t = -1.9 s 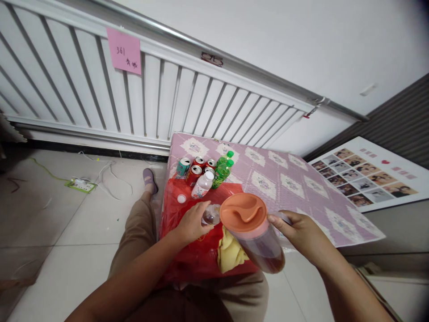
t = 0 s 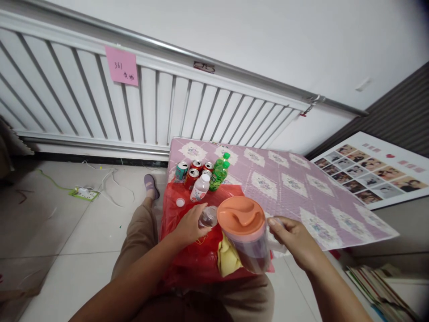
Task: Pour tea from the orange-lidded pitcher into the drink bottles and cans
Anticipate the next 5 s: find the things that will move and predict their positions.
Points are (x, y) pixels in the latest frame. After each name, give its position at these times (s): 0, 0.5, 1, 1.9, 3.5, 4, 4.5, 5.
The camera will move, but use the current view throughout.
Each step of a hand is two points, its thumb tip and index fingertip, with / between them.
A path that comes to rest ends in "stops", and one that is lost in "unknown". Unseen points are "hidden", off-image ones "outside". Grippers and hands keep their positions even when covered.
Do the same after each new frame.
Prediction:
orange-lidded pitcher: (246, 233) (269, 224) (255, 198) (241, 194) stops
white bottle cap: (180, 202) (180, 202) (180, 202) (180, 202) hidden (190, 228) (202, 253) (224, 243)
left hand: (210, 228)/(208, 204) (209, 228)/(208, 204) (208, 229)/(207, 205) (208, 228)/(207, 205) (184, 203)/(184, 201) (192, 237)/(195, 224) (201, 266)/(206, 251) (210, 230)/(204, 202)
right hand: (264, 217)/(275, 234) (298, 212)/(303, 232) (276, 199)/(272, 209) (265, 210)/(265, 208) (215, 263)/(211, 260) (208, 258)/(205, 247) (203, 259)/(199, 248) (225, 247)/(223, 238)

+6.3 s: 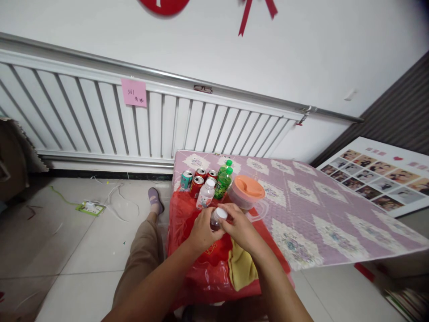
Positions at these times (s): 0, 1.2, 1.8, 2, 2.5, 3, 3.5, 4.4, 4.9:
yellow cloth: (242, 266) (242, 266) (242, 266) (242, 266) (242, 266) (242, 266) (242, 266) (246, 255) (247, 254)
right hand: (222, 219)/(215, 206) (226, 219)/(214, 212) (219, 218)/(221, 215) (214, 215)/(223, 212) (221, 218)/(218, 209) (219, 218)/(218, 207) (219, 218)/(219, 205) (242, 248)/(249, 234) (232, 261)/(241, 238)

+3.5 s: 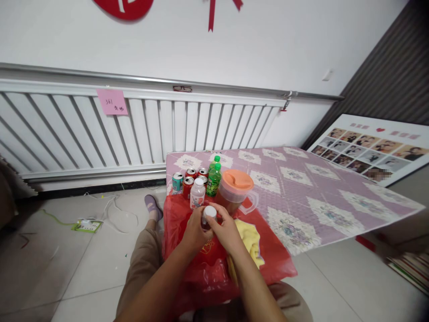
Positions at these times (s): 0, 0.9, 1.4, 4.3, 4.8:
yellow cloth: (249, 243) (240, 248) (242, 247) (217, 224) (211, 223)
right hand: (208, 215)/(208, 203) (238, 242)/(244, 227) (230, 256)/(237, 232) (217, 223)/(219, 212) (213, 224)/(221, 209)

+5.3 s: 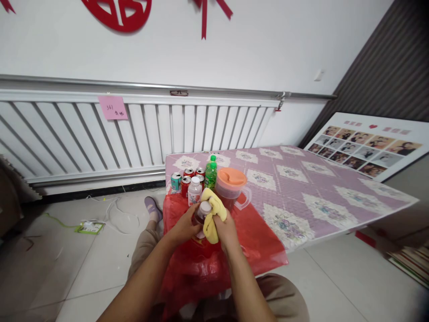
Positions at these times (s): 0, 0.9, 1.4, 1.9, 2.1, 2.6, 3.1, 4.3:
clear plastic bottle with printed label: (200, 216) (197, 216) (200, 219) (194, 217) (197, 221) (200, 218) (193, 221) (195, 223)
yellow cloth: (214, 215) (206, 217) (215, 216) (204, 219) (208, 218) (216, 216) (204, 219) (208, 220)
left hand: (207, 226)/(205, 202) (207, 226)/(201, 206) (206, 228)/(195, 205) (205, 223)/(198, 210) (203, 228)/(199, 209) (208, 228)/(196, 209) (205, 227)/(196, 211) (206, 228)/(198, 213)
right hand: (212, 213)/(213, 205) (206, 216)/(210, 204) (215, 213)/(217, 206) (202, 217)/(207, 204) (208, 217)/(210, 205) (216, 214)/(217, 206) (205, 222)/(208, 205) (210, 223)/(212, 205)

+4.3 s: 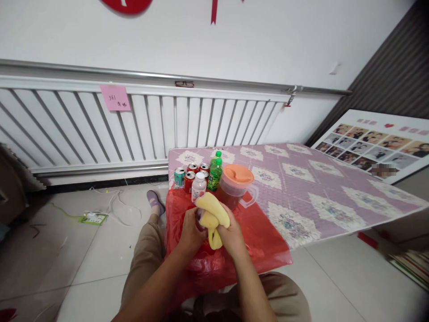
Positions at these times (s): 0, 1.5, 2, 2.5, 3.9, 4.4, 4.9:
yellow cloth: (213, 217) (205, 213) (216, 209) (212, 216) hidden (215, 212) (219, 214)
left hand: (211, 225)/(202, 210) (211, 223)/(204, 209) (211, 226)/(201, 210) (211, 226)/(200, 209) (204, 220)/(199, 195) (205, 220)/(206, 204) (201, 218)/(198, 194)
right hand: (215, 221)/(218, 203) (210, 215)/(208, 197) (213, 208)/(216, 195) (212, 219)/(213, 200) unknown

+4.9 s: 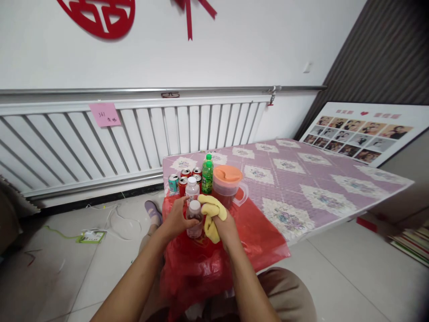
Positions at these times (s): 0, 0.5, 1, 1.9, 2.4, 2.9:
white bottle cap: (194, 206) (193, 205) (194, 205) (186, 202) (179, 201) (181, 200)
yellow cloth: (212, 215) (206, 215) (207, 212) (207, 218) (214, 240) (227, 229)
left hand: (194, 221)/(190, 197) (191, 221)/(195, 204) (197, 215)/(194, 202) (194, 209)/(192, 197) (186, 208)/(184, 194) (198, 221)/(189, 200)
right hand: (210, 211)/(208, 203) (203, 214)/(202, 205) (206, 209)/(207, 200) (206, 217)/(204, 208) (218, 223)/(198, 226) (222, 225)/(218, 216)

